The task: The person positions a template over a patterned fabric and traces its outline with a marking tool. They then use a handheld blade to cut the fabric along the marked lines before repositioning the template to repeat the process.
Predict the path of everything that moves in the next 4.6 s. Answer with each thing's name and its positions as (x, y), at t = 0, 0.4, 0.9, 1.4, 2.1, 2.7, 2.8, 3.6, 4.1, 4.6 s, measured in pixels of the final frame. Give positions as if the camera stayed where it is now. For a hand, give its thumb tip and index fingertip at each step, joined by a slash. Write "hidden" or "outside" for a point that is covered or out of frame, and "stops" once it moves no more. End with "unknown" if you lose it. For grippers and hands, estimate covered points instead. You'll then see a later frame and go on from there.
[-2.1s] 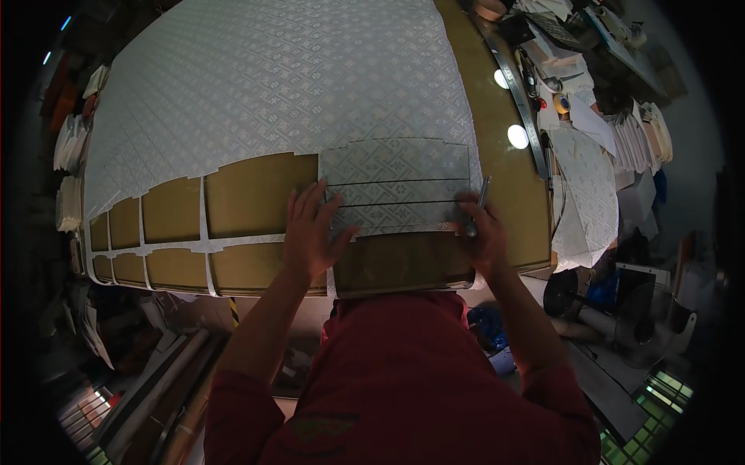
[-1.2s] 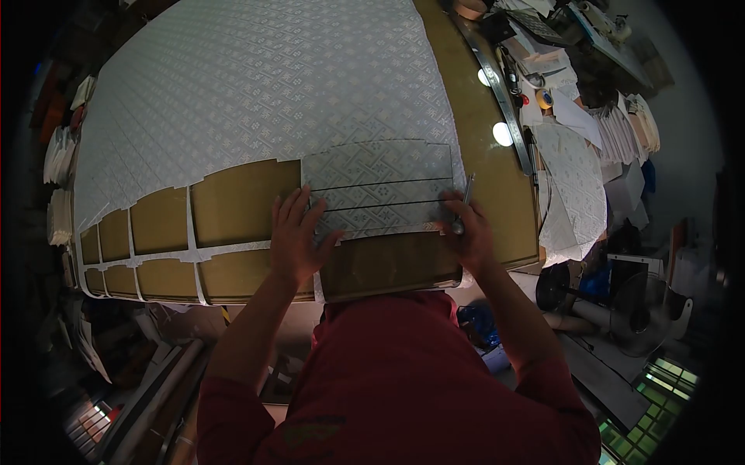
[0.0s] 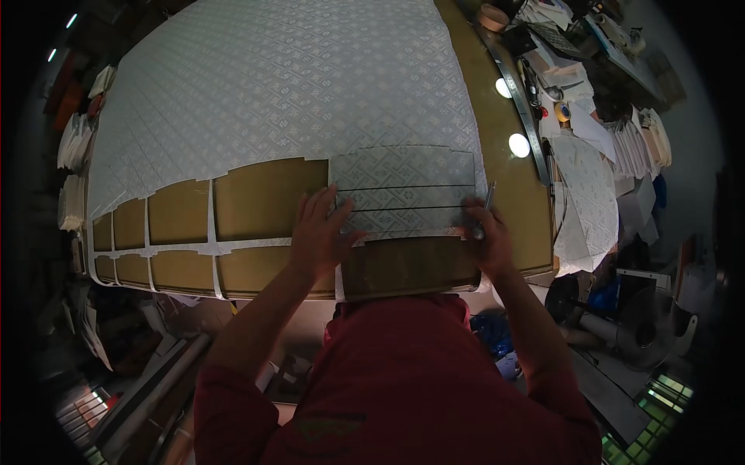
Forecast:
metal hand blade with rounded handle: (485, 208) (484, 207) (483, 210) (511, 224) (506, 223) (497, 224) (496, 224) (396, 252) (492, 252) (496, 239)
clear template with two dark lines: (404, 193) (404, 194) (410, 193) (423, 196) (419, 195) stops
left hand: (357, 232)/(348, 204) (365, 212)/(383, 193) (379, 211)/(448, 220) (420, 213)/(452, 221) (417, 209)/(450, 210) (412, 205)/(451, 210) (416, 207)/(451, 210) (412, 210)/(445, 221) unknown
right hand: (463, 229)/(470, 211) (462, 228)/(470, 212) (464, 232)/(471, 214) (493, 244)/(499, 232) (502, 229)/(503, 219) (495, 231)/(493, 225) (494, 231)/(492, 226) (399, 261)/(393, 253) (488, 249)/(493, 245) (493, 234)/(497, 234)

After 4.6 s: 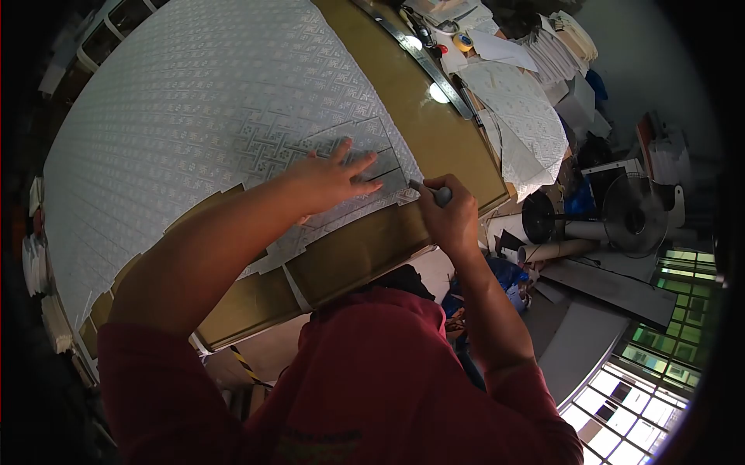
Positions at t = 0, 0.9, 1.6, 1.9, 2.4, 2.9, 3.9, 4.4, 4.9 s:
metal hand blade with rounded handle: (431, 192) (398, 129) (396, 98) (380, 104) (387, 113) (376, 125) (376, 111) (278, 136) (272, 141)
left hand: (299, 211)/(375, 187) (343, 194)/(375, 185) (340, 192)/(374, 184) (334, 193)/(373, 186) (342, 196)/(376, 186) (353, 200)/(376, 189) stops
right hand: (425, 187)/(430, 185) (391, 131)/(396, 124) (396, 106)/(391, 102) (379, 112)/(375, 108) (382, 117)/(382, 109) (372, 126)/(376, 118) (374, 118)/(370, 111) (282, 140)/(276, 134) (276, 144)/(268, 141)

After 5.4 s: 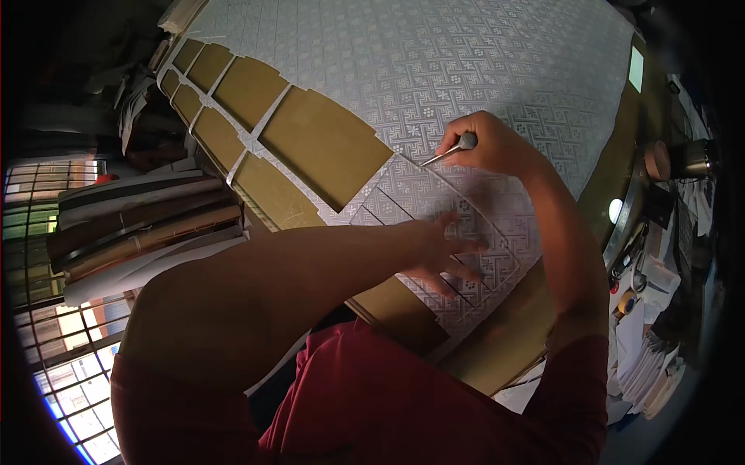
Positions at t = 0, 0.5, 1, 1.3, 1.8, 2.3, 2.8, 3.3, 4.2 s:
metal hand blade with rounded handle: (451, 150) (440, 139) (444, 165) (441, 173) (422, 156) (400, 127) (332, 218) (523, 181) (469, 348)
left hand: (429, 300)/(465, 291) (419, 284)/(477, 290) (436, 295)/(467, 291) (444, 295)/(477, 284) (448, 297)/(479, 283) (420, 292)/(472, 285) (411, 286)/(459, 286) (435, 243)/(467, 268) (359, 238)/(378, 211)
right hand: (448, 157)/(441, 146) (443, 155)/(439, 149) (436, 170)/(439, 163) (431, 175)/(437, 166) (411, 162)/(417, 151) (406, 141)/(400, 135) (342, 229)/(333, 225) (509, 185)/(505, 175) (448, 334)/(457, 330)

